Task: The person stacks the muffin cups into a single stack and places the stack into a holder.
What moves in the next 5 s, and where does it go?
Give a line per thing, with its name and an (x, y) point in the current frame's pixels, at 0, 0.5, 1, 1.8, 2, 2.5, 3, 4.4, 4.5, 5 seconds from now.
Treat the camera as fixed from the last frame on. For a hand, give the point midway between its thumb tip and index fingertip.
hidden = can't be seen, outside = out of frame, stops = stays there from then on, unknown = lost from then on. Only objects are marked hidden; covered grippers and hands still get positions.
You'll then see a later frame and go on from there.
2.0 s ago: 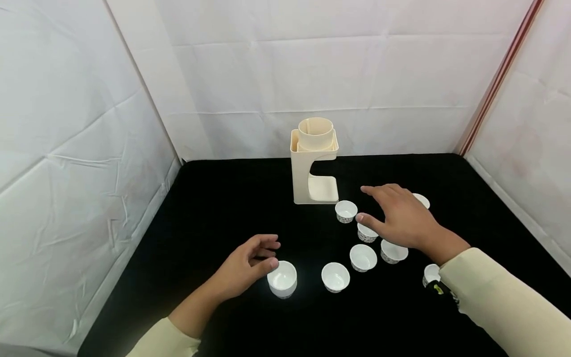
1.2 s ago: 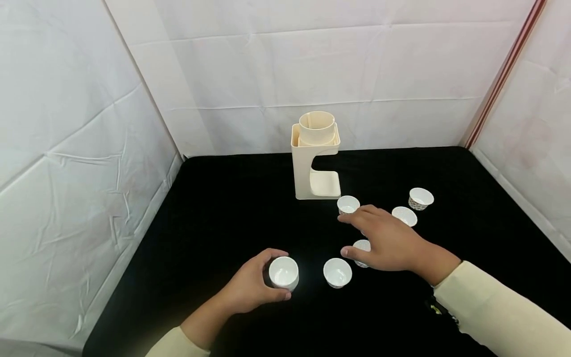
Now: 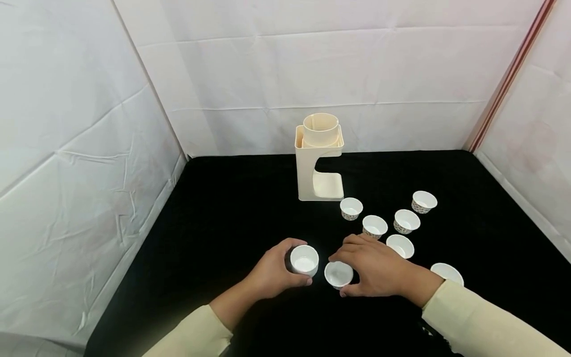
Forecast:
white patterned muffin cup: (339, 275) (343, 255) (335, 241) (313, 250) (312, 252) stops
right hand: (327, 271) (331, 253) (323, 238) (303, 245) (302, 248) (301, 251) (319, 245) (354, 250) stops

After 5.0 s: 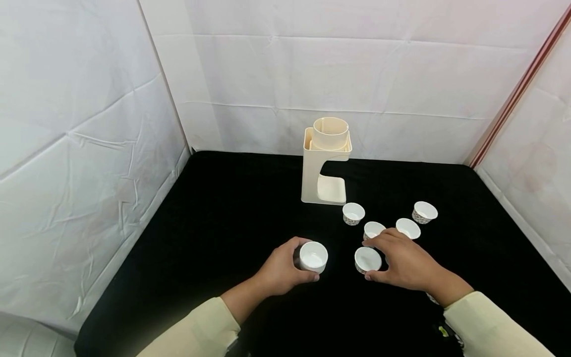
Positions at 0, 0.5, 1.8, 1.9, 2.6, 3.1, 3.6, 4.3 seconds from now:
white patterned muffin cup: (368, 261) (364, 250) (340, 240) (338, 240) (323, 242) (316, 248) (314, 254) (314, 255)
right hand: (355, 255) (352, 246) (329, 236) (326, 236) (312, 238) (305, 244) (304, 249) (305, 252)

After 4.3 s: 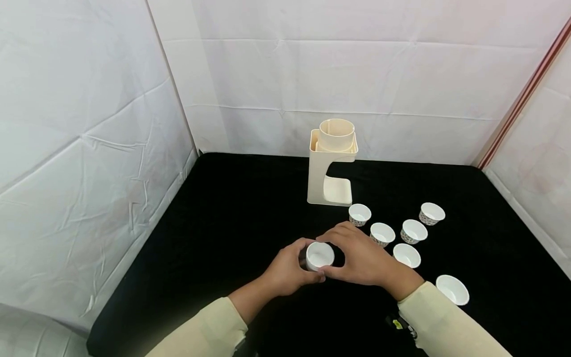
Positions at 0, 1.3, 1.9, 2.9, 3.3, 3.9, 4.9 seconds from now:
white patterned muffin cup: (451, 291) (451, 291) (451, 291) (451, 291) (451, 291) (448, 289) (440, 267)
right hand: (311, 253) (366, 241) (384, 242) (414, 260) (421, 270) (427, 284) (423, 259)

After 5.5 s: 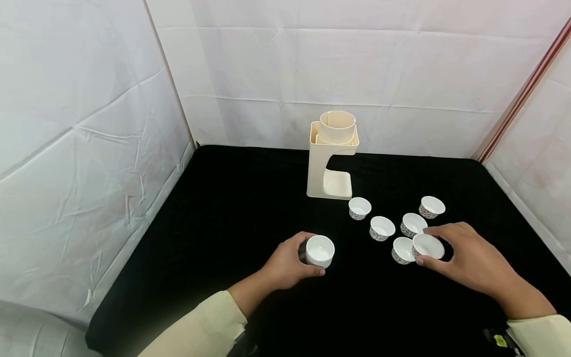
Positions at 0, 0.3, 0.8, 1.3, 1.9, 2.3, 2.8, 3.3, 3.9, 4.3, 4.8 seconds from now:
white patterned muffin cup: (427, 248) (418, 243) (401, 237) (374, 234) (350, 235) (337, 236) (323, 242) (322, 248) (328, 247) stops
right hand: (409, 243) (400, 238) (383, 232) (358, 230) (336, 231) (323, 234) (310, 238) (309, 245) (317, 244) (332, 240) (356, 235)

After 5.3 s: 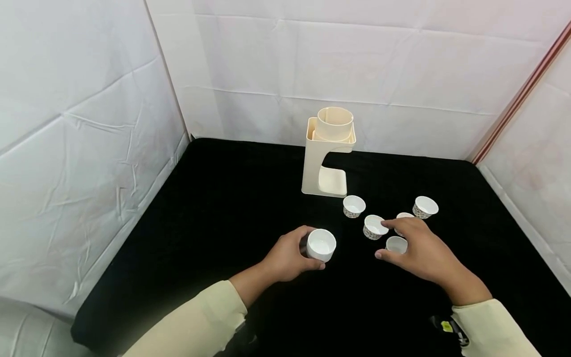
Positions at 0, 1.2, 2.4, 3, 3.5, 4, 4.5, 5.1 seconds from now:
white patterned muffin cup: (397, 248) (399, 250) (394, 239) (381, 233) (368, 231) (354, 230) (344, 227) (330, 229)
right hand: (369, 234) (381, 243) (379, 233) (366, 229) (355, 228) (342, 226) (333, 225) (320, 227)

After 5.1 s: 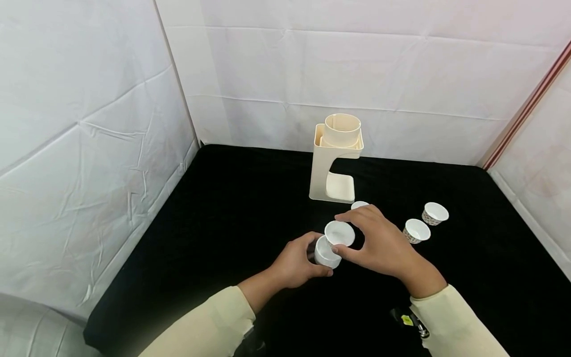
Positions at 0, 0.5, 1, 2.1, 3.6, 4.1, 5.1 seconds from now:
white patterned muffin cup: (339, 235) (332, 242) (330, 248) (329, 250) (329, 250) (329, 250) hidden
right hand: (328, 232) (322, 238) (320, 244) (331, 241) (368, 223) (370, 226) (372, 228)

